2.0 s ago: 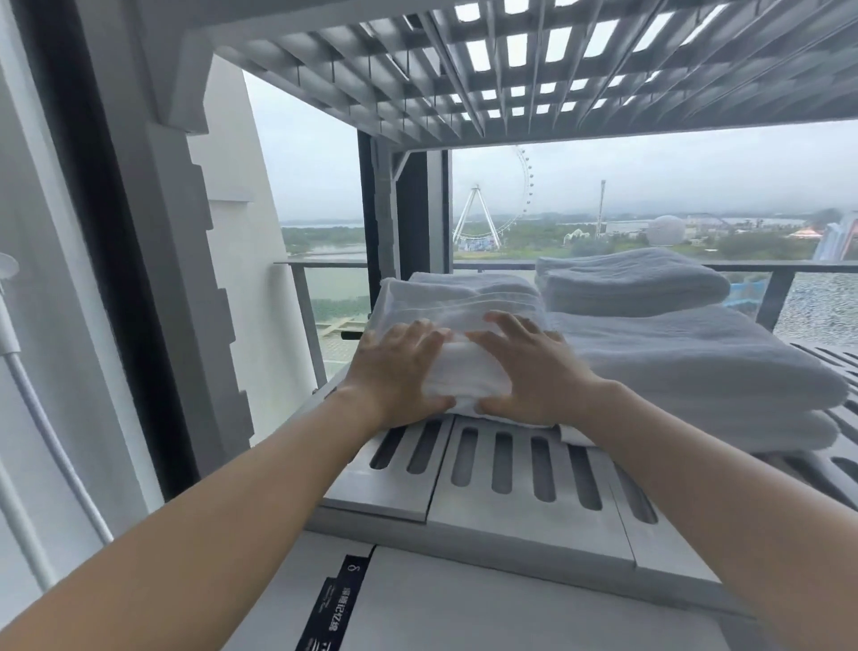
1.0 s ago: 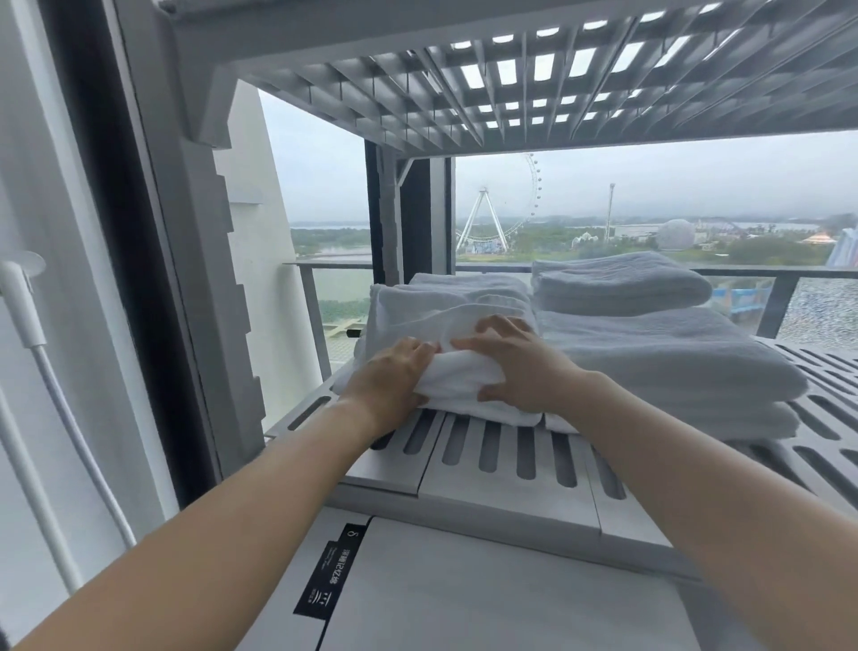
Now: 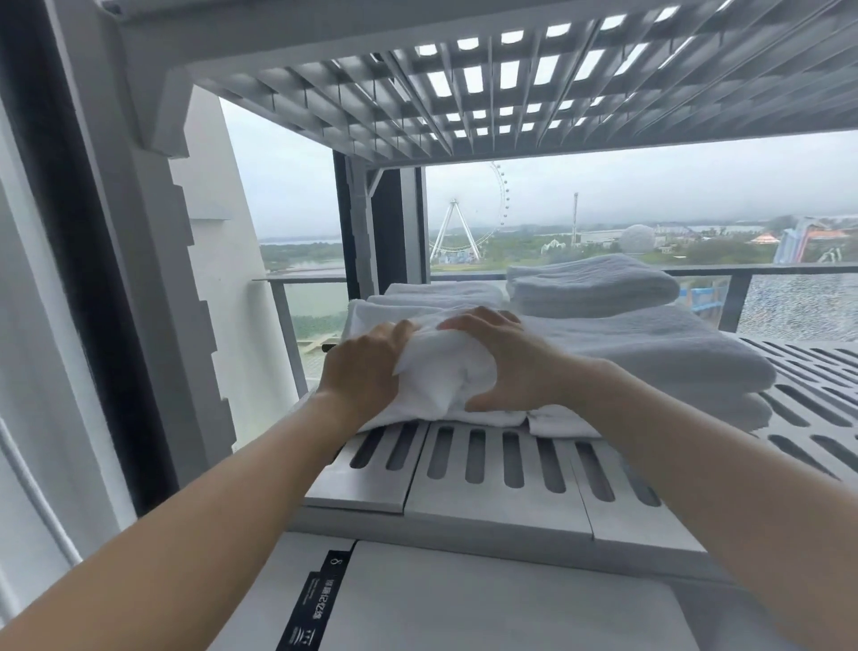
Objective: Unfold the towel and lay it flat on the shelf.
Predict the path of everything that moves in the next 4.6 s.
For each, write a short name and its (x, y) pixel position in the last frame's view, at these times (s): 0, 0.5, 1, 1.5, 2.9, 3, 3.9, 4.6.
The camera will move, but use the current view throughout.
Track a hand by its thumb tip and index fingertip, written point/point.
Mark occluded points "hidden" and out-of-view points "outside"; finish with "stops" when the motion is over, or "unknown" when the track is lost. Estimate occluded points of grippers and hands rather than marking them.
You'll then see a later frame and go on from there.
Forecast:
white towel: (437, 360) (421, 331) (617, 364) outside outside outside outside outside
left hand: (391, 361)/(409, 325) (401, 368)/(404, 299) (519, 380)/(575, 306) outside outside outside outside outside
right hand: (454, 403)/(438, 328) (469, 325)/(440, 298) (673, 350)/(651, 315) outside outside outside outside outside

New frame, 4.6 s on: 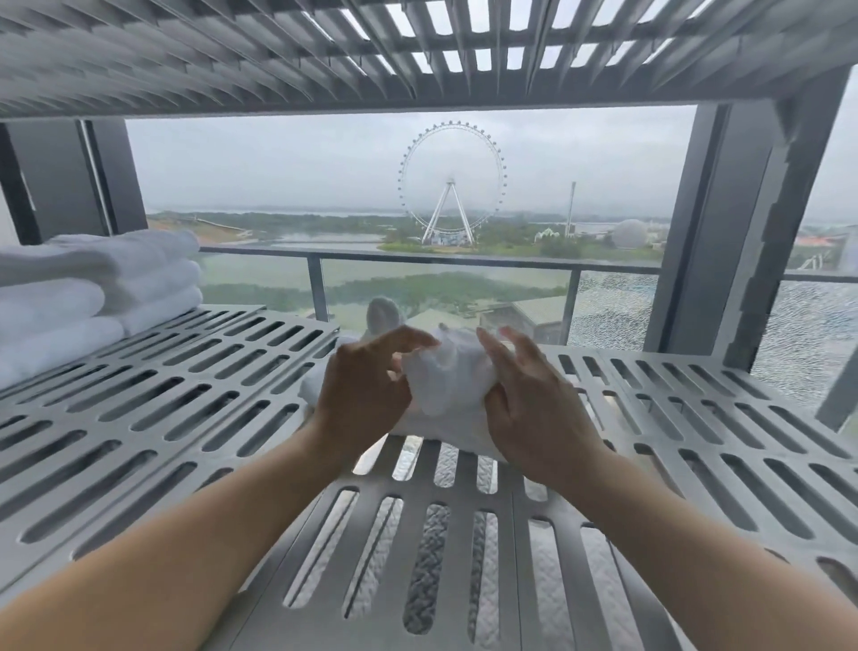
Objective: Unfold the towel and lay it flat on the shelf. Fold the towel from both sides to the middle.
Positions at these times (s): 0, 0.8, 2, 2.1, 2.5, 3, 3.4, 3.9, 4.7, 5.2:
white towel: (440, 383) (465, 372) (480, 387) (481, 390) (472, 389) (426, 423) (399, 470) (434, 414) (450, 417) (429, 419)
left hand: (408, 366)/(438, 344) (433, 392)/(446, 328) (446, 431)/(456, 374) (434, 424)/(456, 386) (378, 375)/(395, 364) (330, 465)/(362, 431) (275, 470)/(308, 455) (344, 319)/(346, 294) (437, 382)/(440, 356) (406, 402)/(406, 402)
right hand: (489, 384)/(477, 326) (564, 375)/(543, 332) (550, 421)/(514, 367) (507, 398)/(489, 347) (546, 378)/(546, 346) (507, 437)/(503, 445) (513, 512)/(516, 515) (559, 320)/(530, 308) (478, 375)/(473, 360) (441, 403)/(448, 404)

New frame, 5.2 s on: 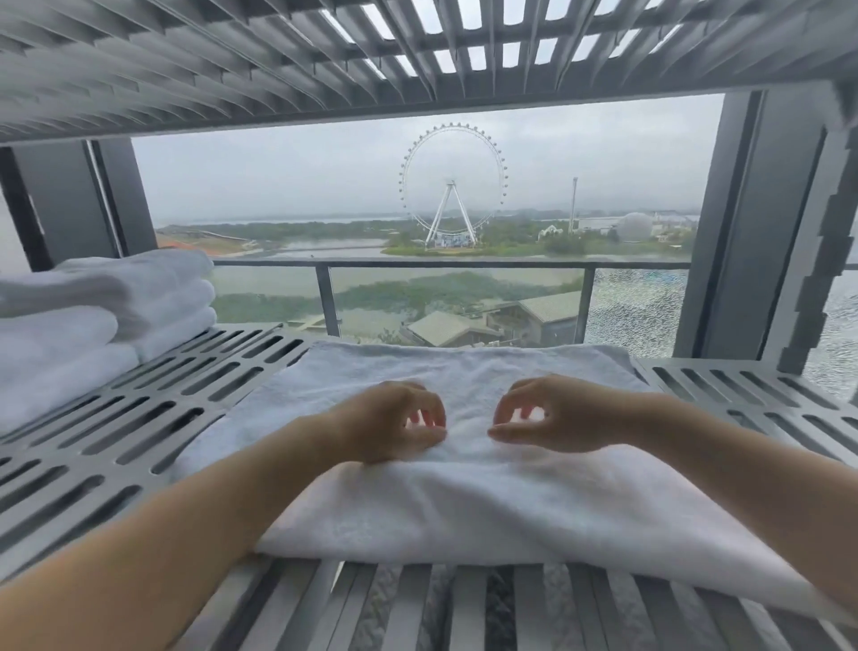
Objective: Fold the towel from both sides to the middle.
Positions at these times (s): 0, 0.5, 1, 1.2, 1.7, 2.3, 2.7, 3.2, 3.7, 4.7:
white towel: (472, 450) (426, 462) (432, 455) (445, 435) (476, 404) (493, 407) (491, 407) (485, 410) (483, 410) (476, 414)
left hand: (445, 431)/(443, 430) (364, 558)/(360, 525) (322, 452)/(327, 462) (336, 383)/(343, 390) (466, 440)/(459, 417) (446, 431)/(428, 427) (448, 420)/(454, 421) (437, 440)/(445, 428) (432, 454)/(425, 439) (446, 465)/(445, 442)
right hand: (487, 433)/(491, 432) (486, 586)/(459, 531) (578, 471)/(519, 434) (569, 397)/(511, 375) (514, 417)/(506, 408) (559, 436)/(564, 433) (564, 447)/(553, 436) (560, 419)/(508, 397) (558, 457)/(528, 448) (511, 491)/(522, 459)

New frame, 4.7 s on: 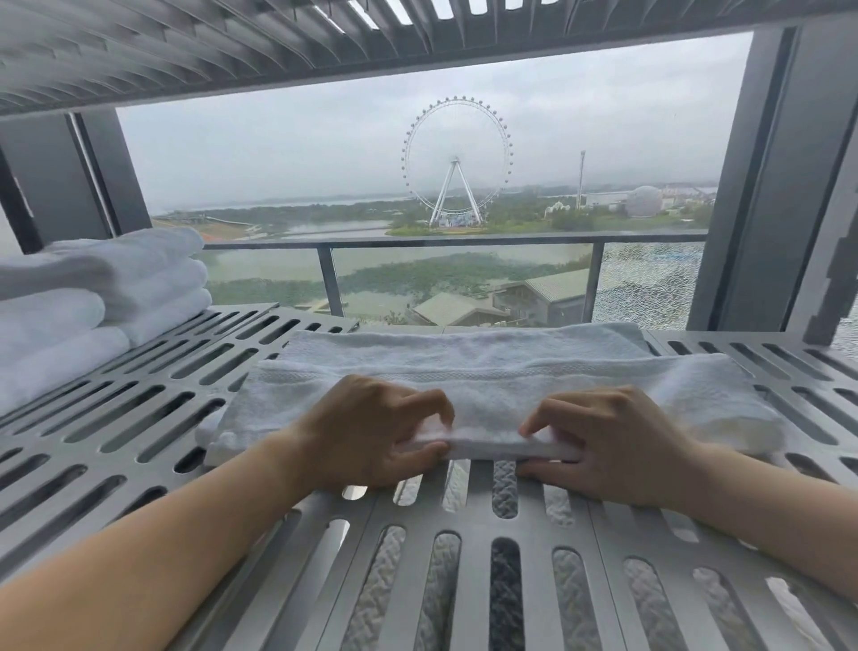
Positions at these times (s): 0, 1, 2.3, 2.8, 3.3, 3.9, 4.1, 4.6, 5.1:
white towel: (480, 392) (478, 387) (413, 364) (411, 360) (411, 361) (412, 359) (411, 359) (413, 354) (427, 357)
left hand: (448, 447)/(447, 422) (417, 398)/(410, 382) (476, 361)/(476, 351) (561, 371)/(556, 359) (550, 378)/(550, 364) (590, 369)/(569, 371) (588, 385)/(578, 371) (579, 370)/(575, 366) (574, 386)/(571, 381)
right hand: (519, 473)/(531, 439) (537, 417)/(552, 403) (555, 375)/(566, 357) (581, 376)/(590, 347) (584, 371)/(594, 366) (580, 384)/(586, 348) (584, 391)/(584, 350) (606, 398)/(621, 387) (609, 367)/(622, 351)

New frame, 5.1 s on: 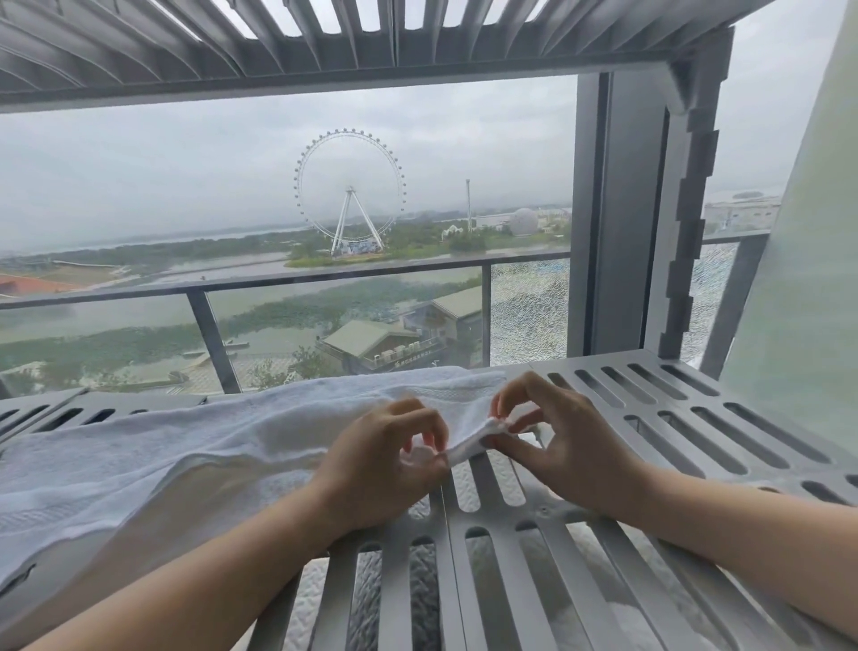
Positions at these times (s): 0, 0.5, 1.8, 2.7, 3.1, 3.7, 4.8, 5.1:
white towel: (257, 460) (247, 464) (301, 453) (292, 502) outside hidden outside outside
left hand: (450, 460)/(445, 456) (463, 455)/(444, 445) (292, 436)/(276, 435) (31, 611)/(107, 550) outside unknown
right hand: (483, 433)/(494, 412) (478, 443)/(495, 432) (421, 419)/(417, 404) (478, 488)/(445, 486) outside unknown

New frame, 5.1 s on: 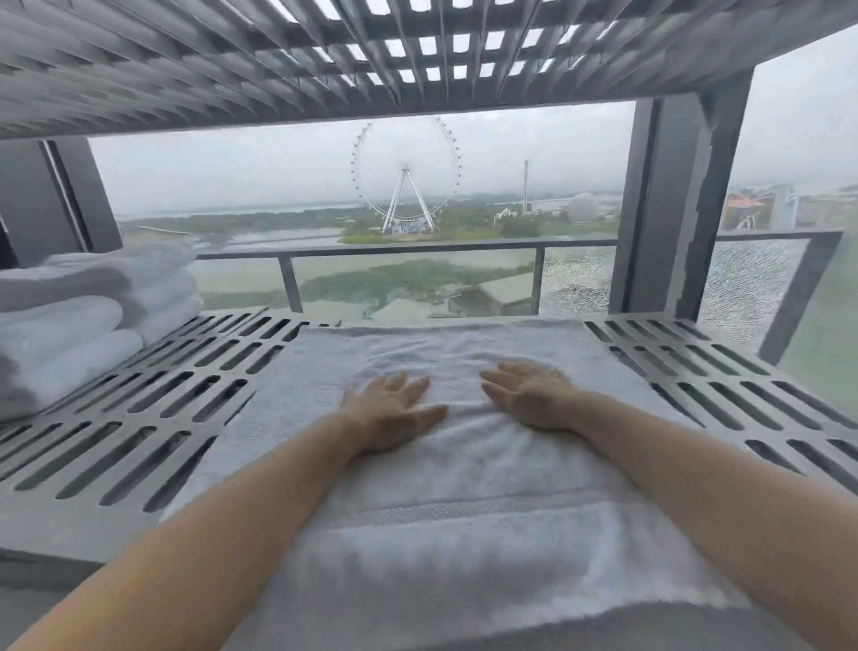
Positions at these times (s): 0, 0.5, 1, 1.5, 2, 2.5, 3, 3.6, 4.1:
white towel: (456, 440) (487, 409) (482, 391) (480, 391) (480, 379) (474, 383) stops
left hand: (443, 409)/(426, 376) (483, 358)/(471, 345) (482, 350)/(473, 330) (480, 339)/(469, 326) (473, 332)/(470, 317) (472, 335)/(466, 319) (467, 333)/(463, 317) (437, 327)/(424, 314) (425, 326)/(411, 314)
right hand: (481, 385)/(480, 369) (487, 362)/(490, 343) (474, 346)/(470, 330) (475, 334)/(471, 322) (473, 331)/(470, 315) (469, 335)/(466, 319) (474, 330)/(471, 317) (446, 329)/(442, 319) (442, 331)/(438, 318)

